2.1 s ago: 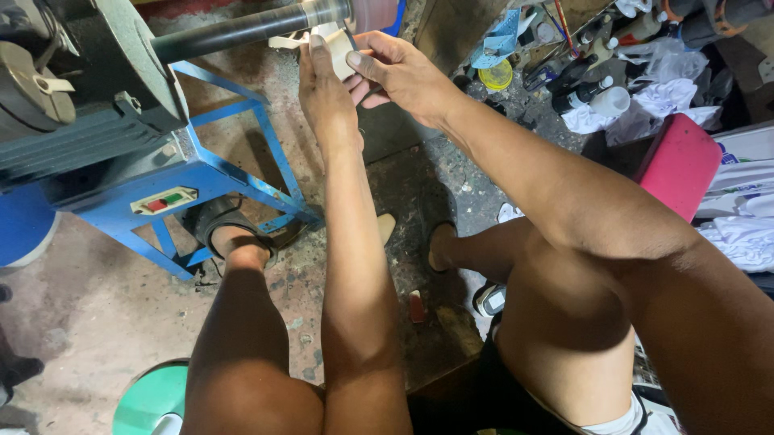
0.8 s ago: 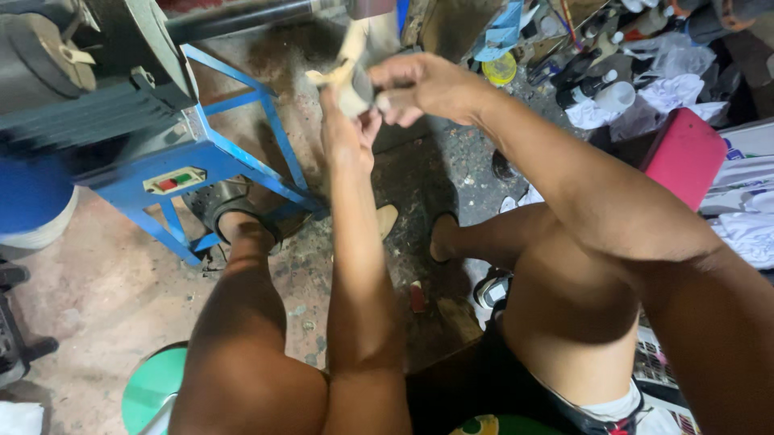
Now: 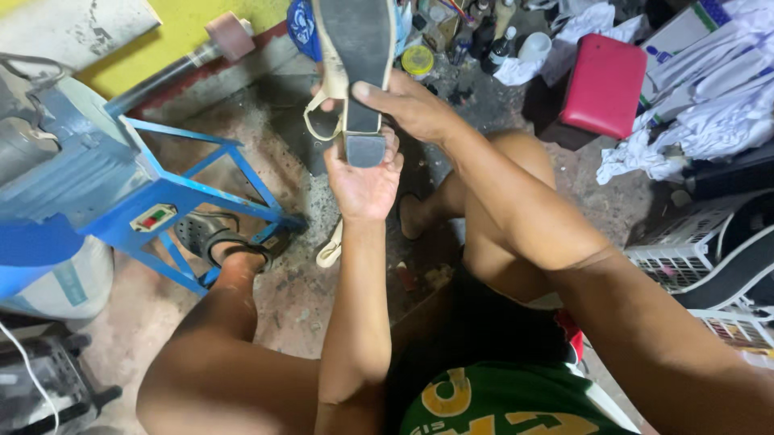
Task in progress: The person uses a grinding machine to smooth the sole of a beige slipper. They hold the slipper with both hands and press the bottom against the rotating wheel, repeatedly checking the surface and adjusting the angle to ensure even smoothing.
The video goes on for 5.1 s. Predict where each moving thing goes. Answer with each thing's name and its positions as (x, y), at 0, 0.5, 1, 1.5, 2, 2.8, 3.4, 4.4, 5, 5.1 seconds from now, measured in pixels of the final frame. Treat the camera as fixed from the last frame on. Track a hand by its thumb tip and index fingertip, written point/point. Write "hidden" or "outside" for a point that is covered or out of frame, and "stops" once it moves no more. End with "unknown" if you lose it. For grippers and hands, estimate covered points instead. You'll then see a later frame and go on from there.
beige heeled slingback slipper: (357, 66) (347, 82) (322, 95) (306, 119) (241, 87) (224, 65) stops
left hand: (338, 132)/(372, 123) (333, 149)/(359, 117) (318, 130)/(314, 97) (303, 136)/(317, 126) (234, 98)/(258, 90) (201, 67)/(228, 60) (202, 67)/(229, 60) stops
right hand: (362, 89)/(331, 72) (347, 99)/(314, 86) (358, 100)/(365, 103) (339, 147)/(335, 137) (269, 106)/(266, 100) (241, 71)/(241, 70) stops

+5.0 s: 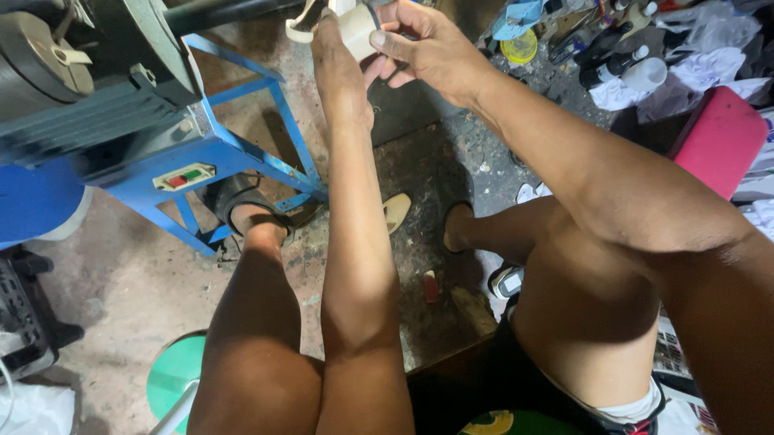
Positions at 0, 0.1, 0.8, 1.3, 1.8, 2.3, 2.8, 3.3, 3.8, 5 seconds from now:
beige heeled slingback slipper: (350, 22) (349, 25) (355, 32) (448, 82) (558, 89) (508, 81) (410, 86) (368, 77) (353, 29) (363, 23)
left hand: (324, 21)/(342, 16) (324, 21)/(343, 16) (330, 33)/(353, 27) (402, 109)/(436, 108) (493, 121)/(544, 124) (457, 115)/(502, 110) (389, 114)/(398, 92) (358, 96)/(365, 90) (324, 40)/(338, 33) (332, 23)/(339, 12)
right hand: (376, 42)/(369, 33) (374, 42)/(368, 34) (382, 53)/(375, 42) (482, 104)/(494, 115) (575, 115)/(518, 76) (532, 108)/(507, 95) (452, 134)/(448, 115) (405, 113)/(398, 101) (378, 52)/(369, 40) (387, 35)/(381, 26)

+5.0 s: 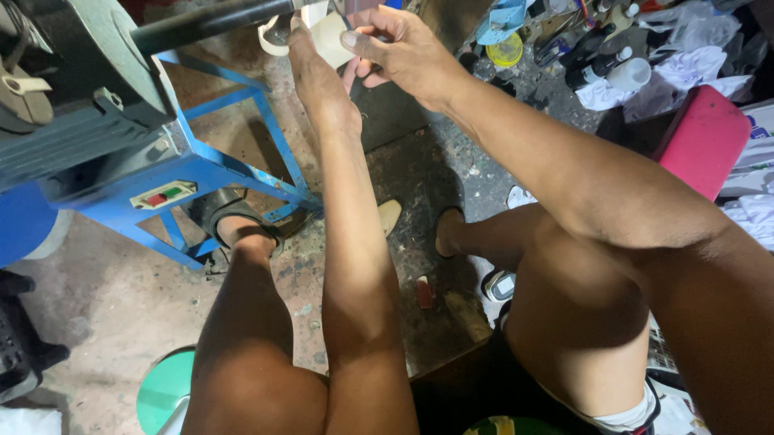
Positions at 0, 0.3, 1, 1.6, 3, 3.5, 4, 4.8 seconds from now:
beige heeled slingback slipper: (324, 29) (324, 31) (342, 53) (371, 89) (475, 72) (449, 94) (467, 130) (431, 195)
left hand: (291, 30)/(301, 18) (292, 32)/(305, 19) (303, 68)/(337, 61) (340, 101)/(366, 94) (428, 122)/(430, 98) (376, 169)/(356, 154) (189, 179)/(203, 165) (373, 249)/(364, 237)
right hand: (347, 42)/(342, 32) (348, 44)/(342, 35) (367, 85)/(353, 70) (423, 101)/(424, 100) (528, 68)/(522, 17) (473, 116)/(462, 104) (492, 136)/(479, 127) (432, 236)/(443, 216)

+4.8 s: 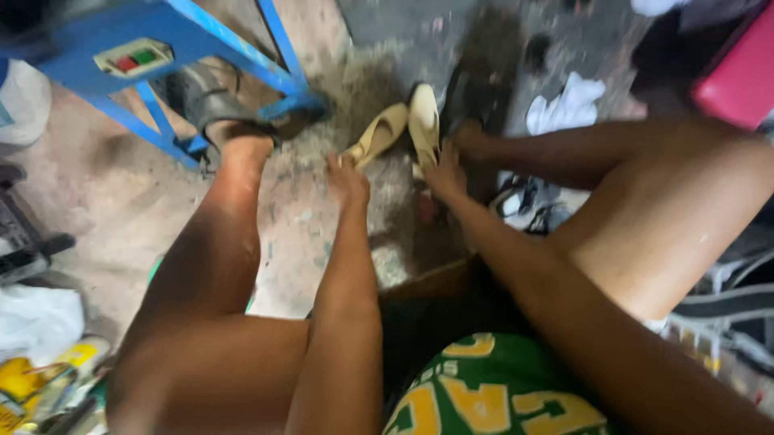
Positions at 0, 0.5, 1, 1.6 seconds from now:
beige heeled slingback slipper: (424, 123) (418, 133) (397, 105) (437, 74)
beige heeled slingback slipper: (376, 137) (380, 140) (357, 159) (533, 181)
left hand: (361, 182)/(351, 168) (371, 165)/(365, 155) (413, 166)/(403, 131) (506, 117)/(481, 116)
right hand: (423, 170)/(437, 149) (422, 179)/(424, 170) (407, 134)/(405, 130) (582, 82)/(594, 54)

